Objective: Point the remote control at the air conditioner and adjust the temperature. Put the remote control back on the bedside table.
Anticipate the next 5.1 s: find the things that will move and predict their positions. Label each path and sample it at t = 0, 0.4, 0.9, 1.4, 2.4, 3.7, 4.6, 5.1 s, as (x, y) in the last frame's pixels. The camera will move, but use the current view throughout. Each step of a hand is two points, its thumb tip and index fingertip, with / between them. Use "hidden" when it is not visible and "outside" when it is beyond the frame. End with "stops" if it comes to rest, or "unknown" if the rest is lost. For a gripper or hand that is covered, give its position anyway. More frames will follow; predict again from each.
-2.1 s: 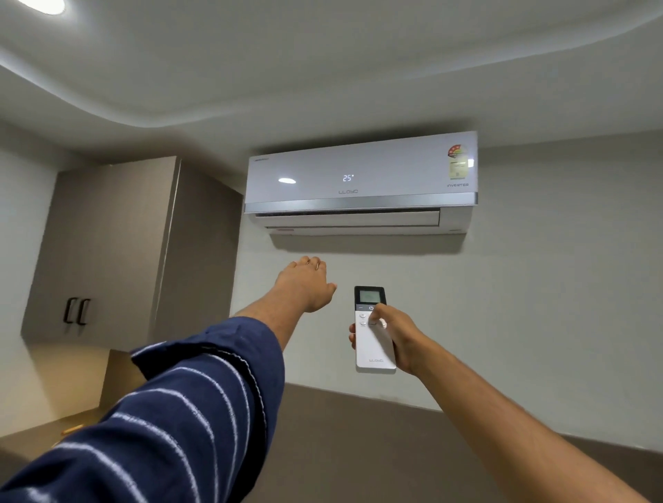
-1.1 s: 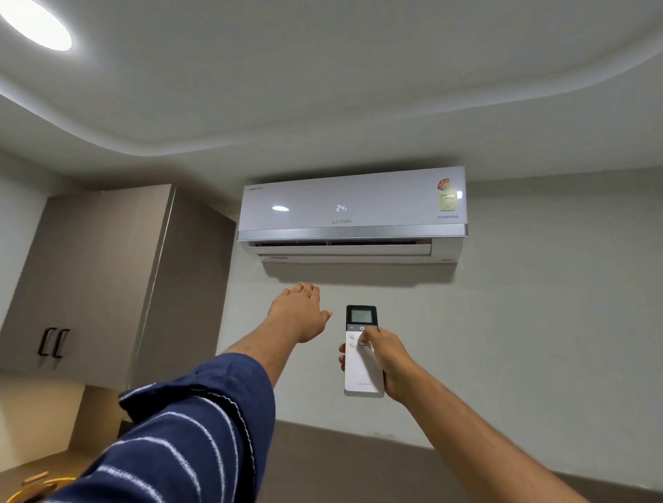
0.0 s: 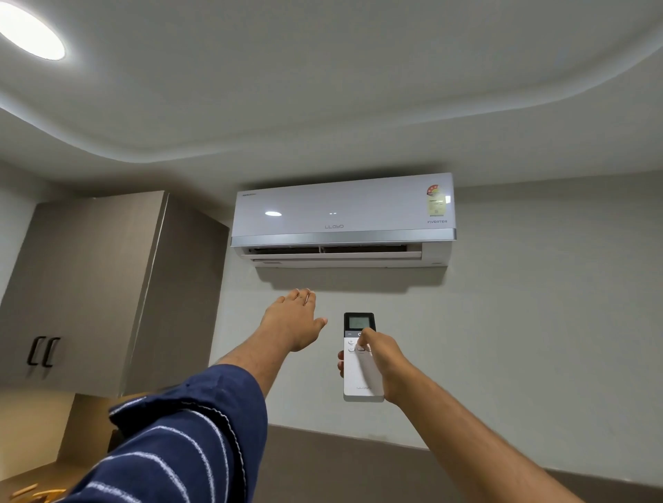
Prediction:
white remote control with black top: (362, 357) (366, 358) (368, 362) (364, 363) (373, 377) hidden hidden hidden
left hand: (323, 316)/(312, 288) (331, 314)/(320, 284) (330, 317)/(320, 287) (330, 314)/(320, 283) (340, 335)/(330, 303) unknown
right hand: (360, 348)/(353, 346) (364, 354)/(354, 350) (368, 360)/(358, 354) (364, 353)/(356, 348) (370, 369)/(363, 361) unknown

